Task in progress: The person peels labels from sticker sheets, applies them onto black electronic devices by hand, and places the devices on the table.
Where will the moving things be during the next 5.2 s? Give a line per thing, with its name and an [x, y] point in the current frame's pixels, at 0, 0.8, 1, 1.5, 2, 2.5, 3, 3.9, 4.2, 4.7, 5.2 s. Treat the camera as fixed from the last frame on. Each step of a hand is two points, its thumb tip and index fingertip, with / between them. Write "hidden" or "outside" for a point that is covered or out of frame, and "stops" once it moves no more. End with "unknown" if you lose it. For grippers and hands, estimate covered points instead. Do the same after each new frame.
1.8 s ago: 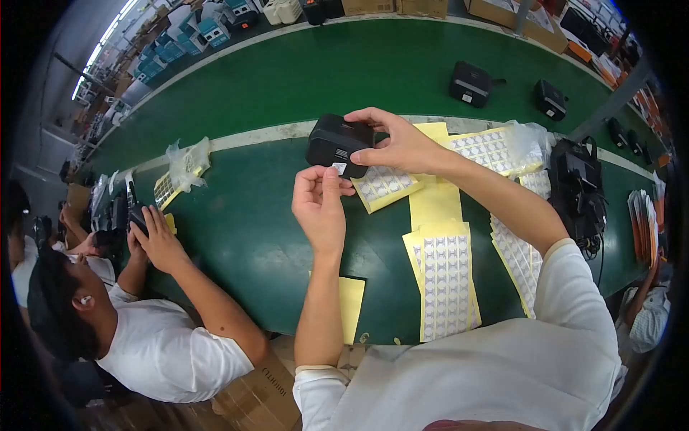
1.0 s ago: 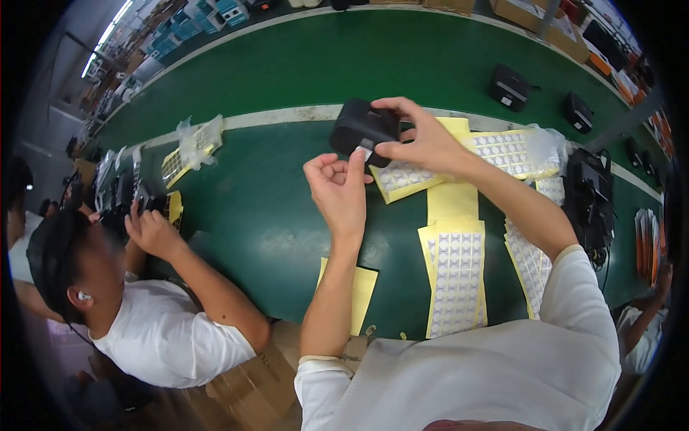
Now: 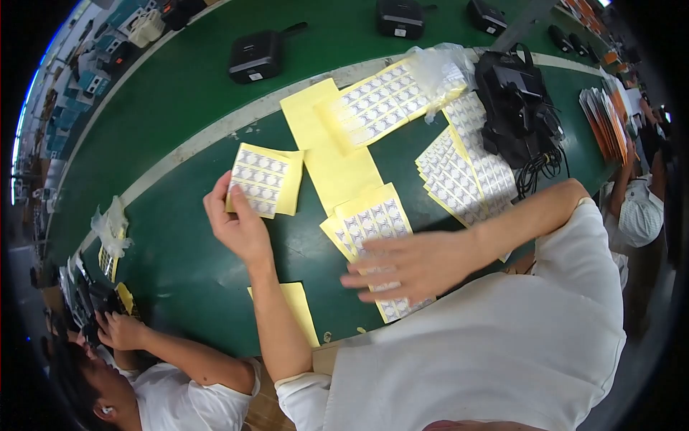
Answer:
folded yellow sticker sheet: [265, 181] [265, 198] [296, 204] [302, 202] stops
stack of sticker sheets: [463, 181] [463, 181] [463, 181] [463, 181] [469, 186] [470, 191] [473, 190] [472, 195] [474, 195] [465, 200] [465, 200]
left hand: [236, 186]/[233, 174] [230, 190]/[230, 177] [256, 188]/[259, 177] [262, 186]/[266, 178] [260, 189]/[263, 180] [261, 189]/[264, 178] [260, 187]/[264, 179] [258, 188]/[260, 179] [260, 186]/[263, 178] stops
right hand: [403, 297]/[366, 291] [414, 310]/[381, 301] [407, 282]/[381, 262] [473, 188]/[476, 160] [484, 196]/[498, 164] [484, 211]/[492, 175] [492, 221]/[493, 180] [510, 235]/[500, 225] [490, 234]/[502, 183] [471, 211]/[494, 172] [476, 202]/[473, 186]

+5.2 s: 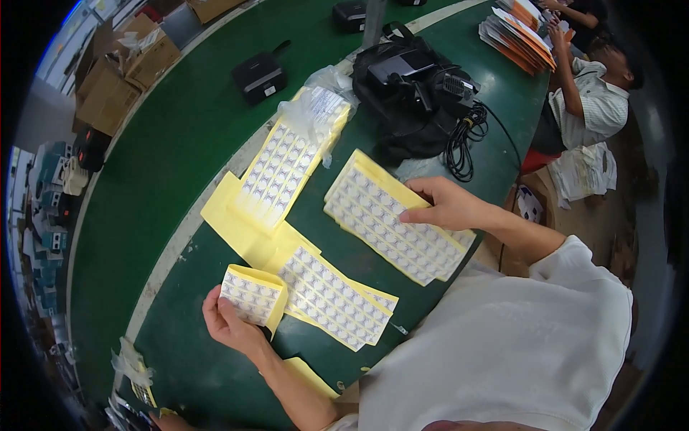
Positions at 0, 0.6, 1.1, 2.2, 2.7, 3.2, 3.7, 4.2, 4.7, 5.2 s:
stack of sticker sheets: [396, 219] [386, 227] [370, 229] [371, 238] stops
left hand: [220, 297]/[219, 289] [221, 297]/[220, 287] [223, 296]/[223, 286] [223, 295]/[210, 288] [223, 290]/[222, 287] [224, 291]/[230, 298] [223, 296]/[218, 291] [221, 294]/[214, 290] [225, 292]/[221, 289] [225, 292]/[221, 287]
right hand: [402, 220]/[396, 204] [395, 221]/[388, 210] [384, 227]/[371, 210] [233, 287]/[232, 278] [230, 279]/[234, 275] [229, 272]/[235, 267] [227, 275]/[234, 270] stops

